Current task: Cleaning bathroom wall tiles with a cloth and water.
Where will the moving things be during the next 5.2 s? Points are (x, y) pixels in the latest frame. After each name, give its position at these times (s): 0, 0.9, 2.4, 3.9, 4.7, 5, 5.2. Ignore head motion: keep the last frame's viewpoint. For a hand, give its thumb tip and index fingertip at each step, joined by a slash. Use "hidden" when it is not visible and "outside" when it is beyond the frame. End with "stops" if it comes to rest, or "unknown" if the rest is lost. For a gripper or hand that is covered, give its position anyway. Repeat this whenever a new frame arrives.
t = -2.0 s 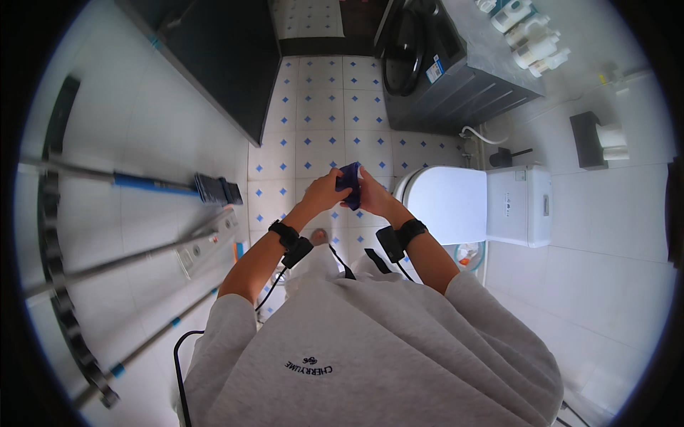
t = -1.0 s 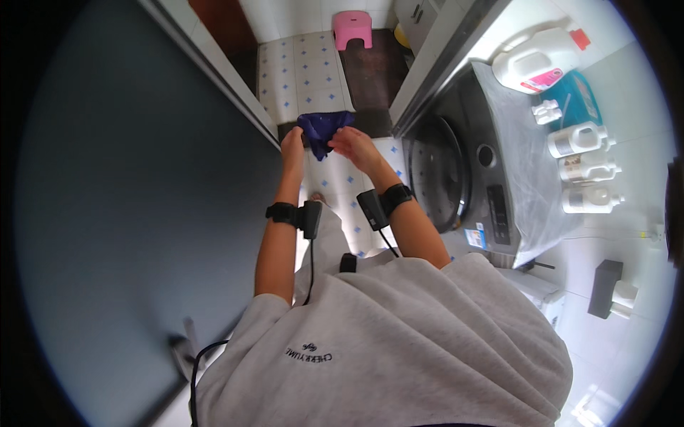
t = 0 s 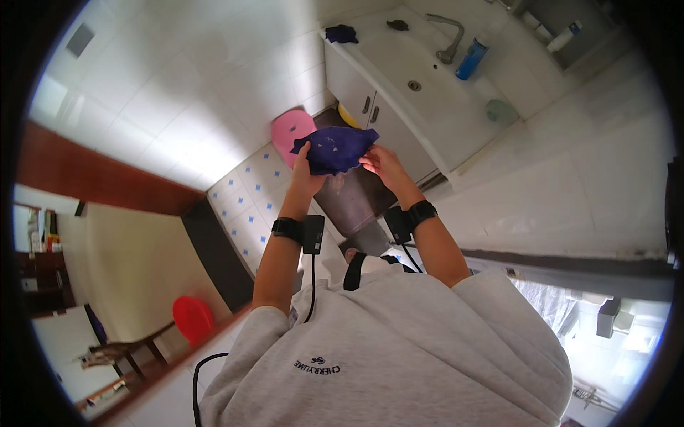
purple cleaning cloth: (336, 149) (399, 60) (404, 57) (401, 56) (405, 55) stops
left hand: (305, 139)/(320, 135) (395, 47)/(402, 55) (399, 49)/(406, 55) (409, 50)/(405, 54) (409, 45)/(415, 55) (413, 51)/(415, 52) (414, 46)/(412, 50)
right hand: (370, 145)/(362, 148) (444, 70)/(451, 69) (411, 50)/(415, 62) (408, 54)/(411, 57) (415, 50)/(410, 55) (423, 51)/(413, 50) (415, 54)/(406, 53)

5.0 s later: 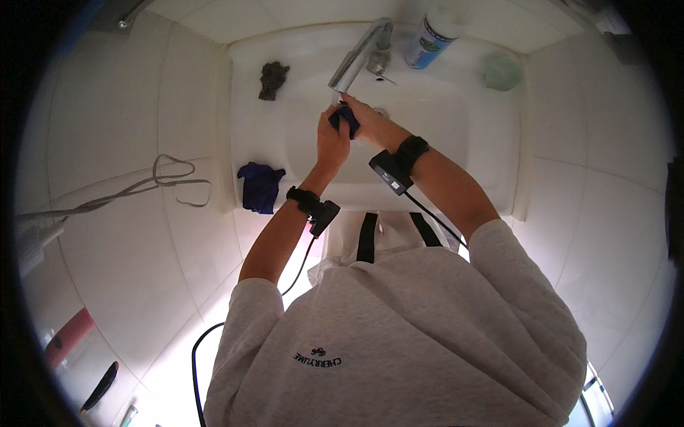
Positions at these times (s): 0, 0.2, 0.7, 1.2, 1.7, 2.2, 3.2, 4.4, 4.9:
purple cleaning cloth: (344, 118) (333, 116) (347, 115) (338, 110) (336, 126) (358, 114) (344, 120) (342, 121) (347, 125)
left hand: (340, 114)/(338, 104) (333, 106)/(331, 103) (322, 88)/(320, 103) (319, 87)/(332, 100) (335, 126)/(325, 107) (344, 108)/(345, 106) (334, 98)/(339, 106) stops
right hand: (343, 90)/(332, 102) (336, 96)/(326, 108) (350, 122)/(362, 99) (326, 113)/(343, 87) (351, 109)/(342, 103) (370, 104)/(367, 111) (344, 94)/(341, 108) (344, 102)/(337, 114) (348, 101)/(337, 109)

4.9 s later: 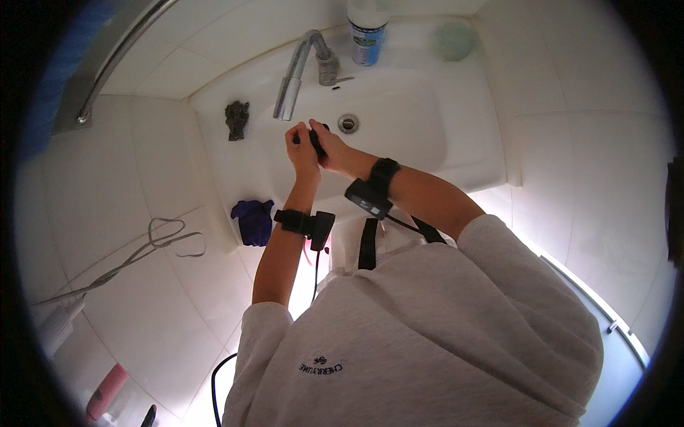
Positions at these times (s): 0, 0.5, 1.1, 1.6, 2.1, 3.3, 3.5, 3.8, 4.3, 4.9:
purple cleaning cloth: (315, 142) (304, 173) (321, 162) (333, 155) (440, 134) (452, 243) (491, 251) (520, 256) (557, 261) (581, 244)
left hand: (297, 120)/(301, 124) (305, 137)/(313, 122) (340, 157)/(350, 158) (339, 137)/(346, 140) (320, 160)/(311, 156) (456, 240)/(447, 234) (495, 247)/(487, 239) (533, 227)/(525, 217) (554, 230)/(552, 223) (591, 217)/(584, 213)
right hand: (308, 119)/(300, 130) (297, 175)/(294, 171) (319, 210)/(323, 207) (328, 189)/(328, 188) (392, 112)/(388, 111) (475, 243)/(473, 246) (508, 253)/(502, 256) (534, 278)/(527, 275) (581, 271)/(576, 268) (589, 266)/(583, 267)

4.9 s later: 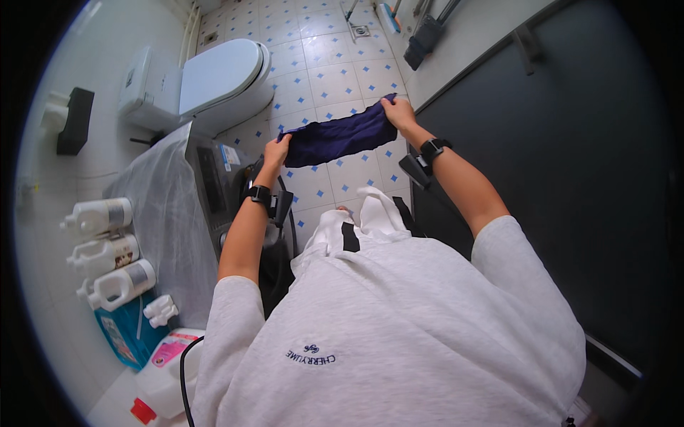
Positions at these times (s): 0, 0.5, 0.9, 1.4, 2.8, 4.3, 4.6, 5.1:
purple cleaning cloth: (338, 137) (309, 83) (327, 42) (299, 4) outside outside outside outside
left hand: (287, 130)/(287, 143) (313, 60)/(313, 73) (333, 26)/(328, 36) outside outside outside outside outside
right hand: (377, 96)/(384, 101) (309, 76)/(298, 81) (346, 32)/(347, 43) outside outside outside outside outside

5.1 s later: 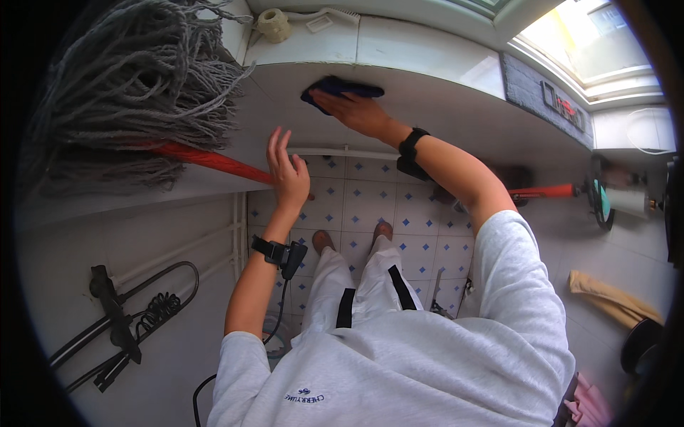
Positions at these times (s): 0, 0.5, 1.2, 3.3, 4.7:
purple cleaning cloth: (340, 92) (498, 133) (427, 104) (293, 114) (247, 118)
left hand: (296, 151)/(290, 128) (335, 143)/(337, 123) (328, 135)/(318, 120) (314, 160)/(305, 154) (314, 158)/(307, 152)
right hand: (342, 109)/(321, 95) (483, 140)/(486, 119) (395, 100)/(386, 90) (297, 123)/(286, 122) (240, 112)/(229, 110)

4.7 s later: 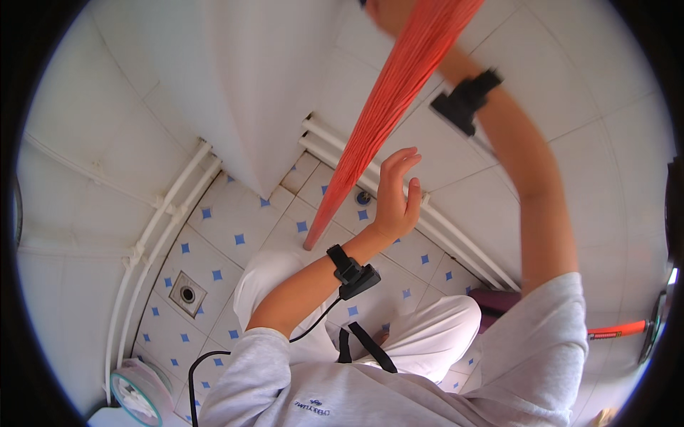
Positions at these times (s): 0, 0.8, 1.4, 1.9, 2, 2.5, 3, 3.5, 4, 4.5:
purple cleaning cloth: (366, 3) (570, 72) (625, 171) (479, 236) (487, 237) (607, 228) (611, 292) (557, 251) (588, 216) (587, 303)
left hand: (415, 177)/(418, 155) (422, 189)/(430, 174) (420, 201)/(430, 181) (431, 199)/(446, 173) (429, 201)/(444, 175) (519, 197)/(549, 182) (530, 208)/(558, 200) (531, 209)/(563, 197) (528, 194)/(563, 178) (549, 201)/(583, 191)
right hand: outside (491, 38)/(495, 13) (579, 175)/(588, 152) (476, 242)/(470, 227) (488, 245)/(482, 230) (587, 224)/(613, 216) (609, 279)/(623, 291) (544, 256)/(564, 247) (570, 219)/(605, 208) (588, 297)/(587, 307)

